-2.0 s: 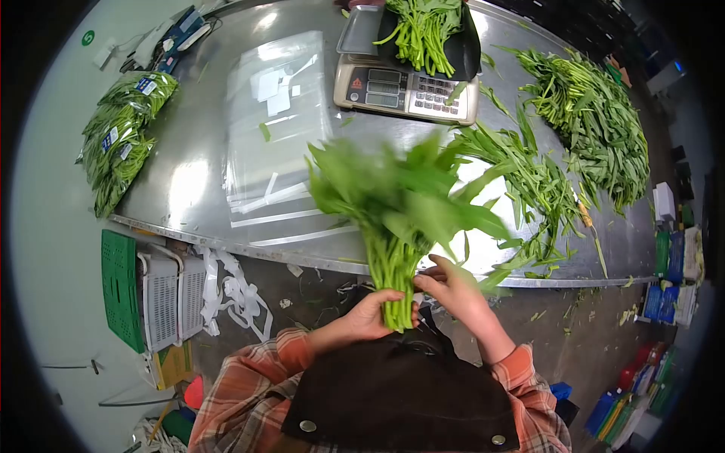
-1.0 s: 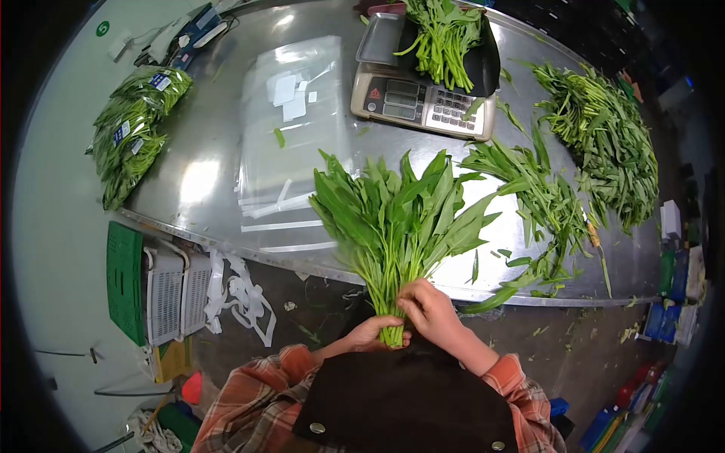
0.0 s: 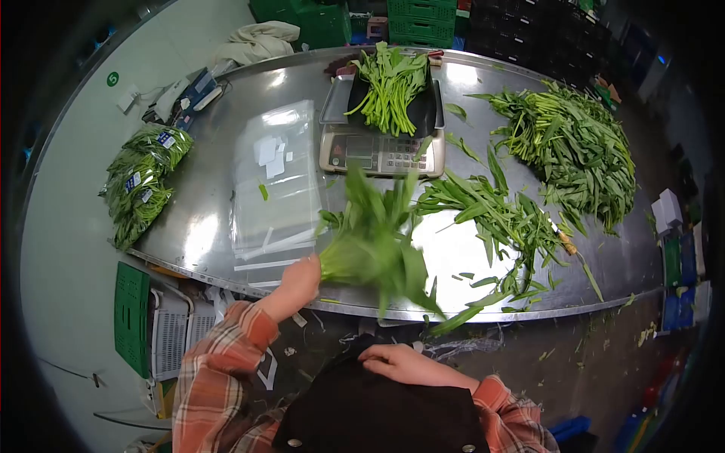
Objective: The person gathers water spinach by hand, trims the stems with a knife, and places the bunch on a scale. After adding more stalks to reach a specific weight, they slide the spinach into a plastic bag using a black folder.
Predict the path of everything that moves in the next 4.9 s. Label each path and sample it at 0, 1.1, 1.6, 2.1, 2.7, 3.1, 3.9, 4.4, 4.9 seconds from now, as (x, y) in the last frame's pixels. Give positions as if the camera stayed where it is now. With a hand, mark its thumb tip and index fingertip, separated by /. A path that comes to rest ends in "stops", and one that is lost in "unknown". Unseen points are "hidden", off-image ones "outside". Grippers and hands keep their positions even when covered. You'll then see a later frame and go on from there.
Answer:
small bunch of water spinach: (372, 243) (366, 257) (346, 254) (339, 244) (295, 226) (269, 179) (358, 231) (343, 231) (330, 228)
left hand: (314, 278)/(313, 257) (370, 319)/(380, 314) (356, 329)/(369, 331) (333, 319)/(343, 316) (310, 298)/(320, 287) (324, 258)/(325, 257) (333, 270)/(355, 288) (340, 288)/(352, 283) (327, 279)/(338, 278)
right hand: (367, 363)/(362, 358) (383, 304)/(380, 304) (381, 316)/(381, 314) (384, 284)/(389, 271) (403, 94)/(426, 89) (306, 248)/(308, 247) (346, 265)/(359, 267) (363, 282)/(361, 283) (376, 274)/(374, 276)

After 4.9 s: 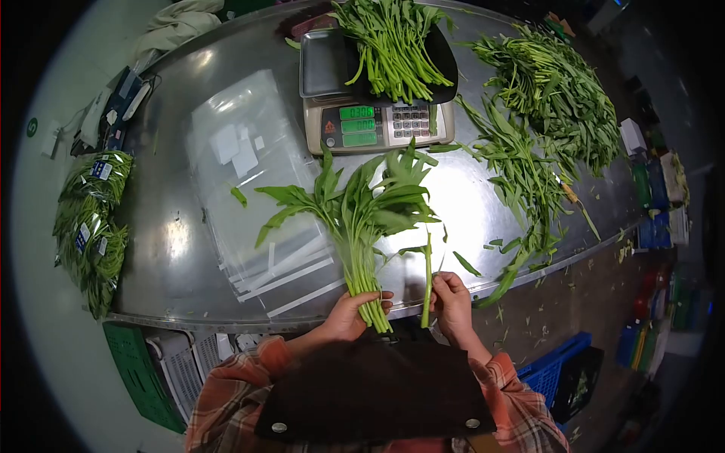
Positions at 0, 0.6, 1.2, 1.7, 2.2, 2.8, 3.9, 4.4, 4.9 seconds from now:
small bunch of water spinach: (357, 232) (364, 237) (347, 231) (347, 231) (356, 226) (347, 217) (379, 209) (492, 254) (503, 225)
single water spinach stalk: (428, 255) (397, 252) (489, 47) (411, 69) hidden hidden hidden hidden hidden
left hand: (376, 295)/(384, 288) (385, 312)/(389, 299) (373, 300)/(383, 296) (376, 303)/(381, 294) (384, 282)/(389, 277) (378, 277)/(382, 273) (400, 314)/(401, 307) (390, 323)/(397, 319) (320, 195)/(327, 190)
right hand: (435, 278)/(432, 278) (464, 263)/(452, 266) (477, 102)/(472, 91) (376, 271)/(377, 274) (389, 295)/(394, 295) (413, 311)/(408, 315) (367, 269)/(362, 257) (525, 260)/(526, 261) (520, 274)/(526, 270)

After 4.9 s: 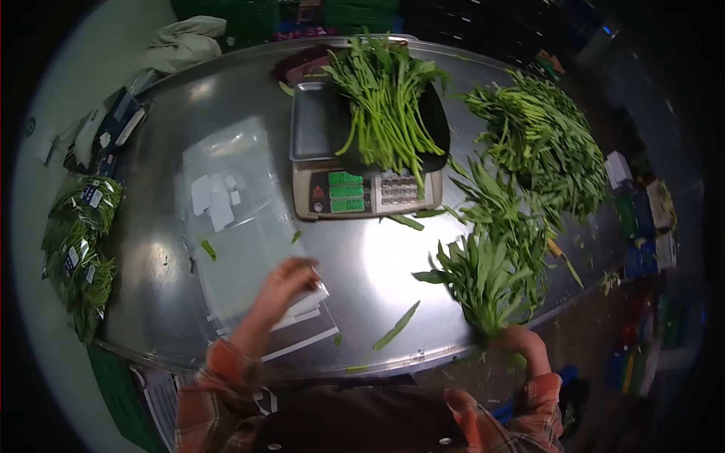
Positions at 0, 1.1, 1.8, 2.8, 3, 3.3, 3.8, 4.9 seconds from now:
large bunch of water spinach: (383, 102) (342, 310) (344, 322) (382, 299) (361, 298) (361, 297) (365, 292) (335, 330)
black plastic folder sheet: (397, 129) (315, 314) (317, 330) (351, 329) (344, 328) (344, 328) (344, 328) (330, 361)
left hand: (308, 272)/(314, 264) (250, 292)/(253, 282) (269, 324)/(257, 304) (334, 347)/(327, 296) (307, 344)/(305, 303) (318, 355)/(311, 307) (363, 325)/(357, 277) (341, 356)/(338, 340)
right hand: (499, 336)/(505, 331) (340, 377)/(329, 370) (330, 391)/(321, 385) (362, 385)/(356, 368) (385, 338)/(371, 296) (392, 330)/(382, 293) (388, 356)/(380, 323) (401, 343)/(384, 330)

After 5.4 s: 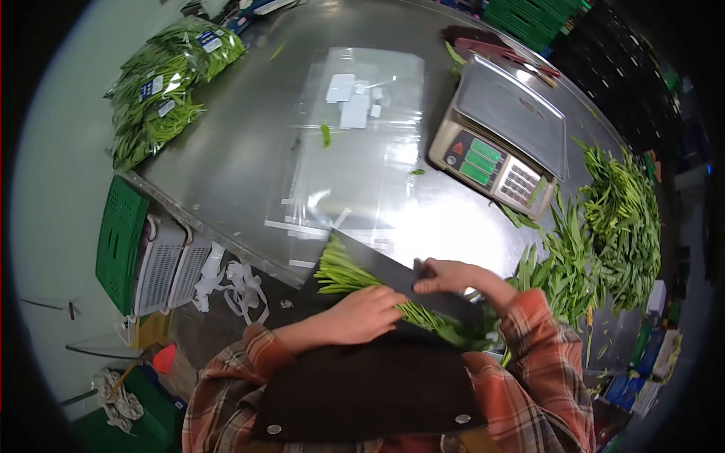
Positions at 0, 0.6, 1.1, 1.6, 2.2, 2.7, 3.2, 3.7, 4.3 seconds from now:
large bunch of water spinach: (402, 306) (407, 308) (426, 327) (434, 336) (448, 339) (455, 329) (429, 263) (354, 272) (409, 433)
black plastic folder sheet: (391, 297) (393, 300) (423, 318) (441, 331) (450, 342) (463, 332) (432, 274) (360, 267) hidden
clear plastic bag: (357, 147) (357, 147) (357, 147) (357, 147) (358, 159) (358, 171) (389, 190) (357, 218) (420, 322)
left hand: (392, 330)/(400, 306) (326, 150)/(327, 143) (418, 168)/(415, 163) (313, 291)/(326, 290) (378, 206)/(376, 195) (372, 187)/(371, 185) (400, 272)/(406, 267) (329, 292)/(331, 282) (304, 358)/(369, 318)
right hand: (414, 287)/(419, 271) (419, 352)/(443, 331) (425, 369)/(447, 357) (436, 378)/(455, 359) (450, 375)/(466, 363) (456, 371)/(476, 348) (431, 284)/(460, 252) (399, 306)/(402, 303) (594, 380)/(579, 377)

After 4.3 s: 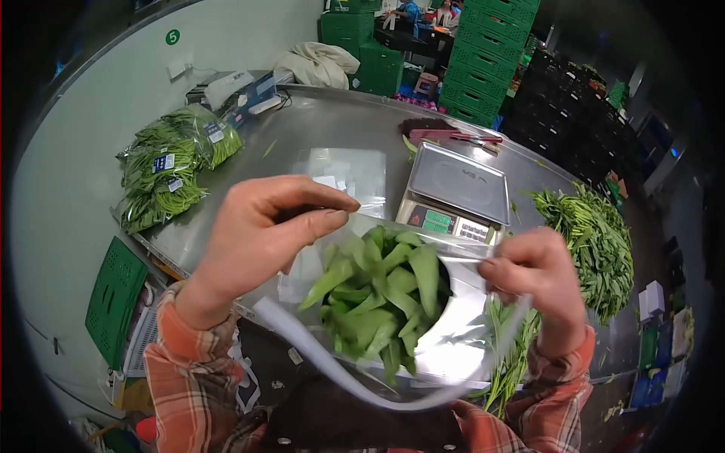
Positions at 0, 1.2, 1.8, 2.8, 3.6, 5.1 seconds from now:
large bunch of water spinach: (374, 297) (392, 217) (389, 226) (376, 233) (382, 241) (345, 333)
black plastic folder sheet: (413, 300) (383, 260) (383, 259) (471, 173) hidden (464, 192)
clear plastic bag: (385, 300) (400, 235) (397, 245) (377, 237) (380, 230) (359, 326)
left hand: (330, 218)/(346, 212) (373, 266)/(367, 226) (368, 257)/(358, 222) (355, 231)/(363, 225) (319, 165)/(326, 152) (307, 394)/(311, 397)
right hand: (480, 265)/(487, 284) (431, 172)/(423, 164) (430, 179)/(426, 185) (483, 196)/(484, 189) (450, 169)/(449, 170) (317, 413)/(320, 407)

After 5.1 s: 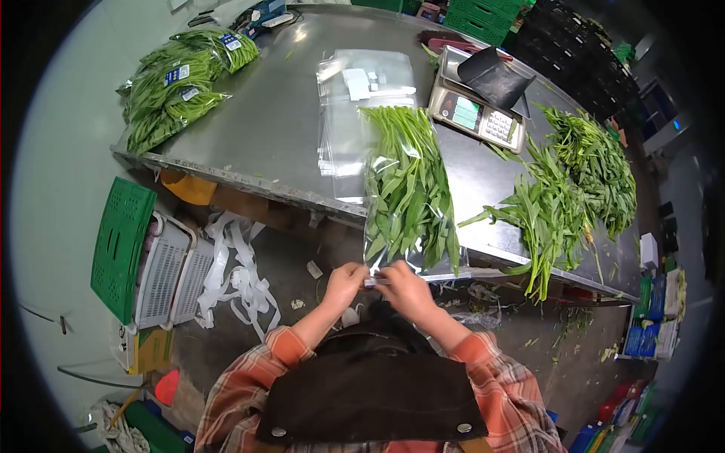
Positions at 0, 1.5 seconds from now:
clear plastic bag: (408, 195) (406, 177)
left hand: (365, 268)/(368, 275) (344, 220)/(342, 223)
right hand: (382, 285)/(385, 276) (451, 217)/(456, 215)

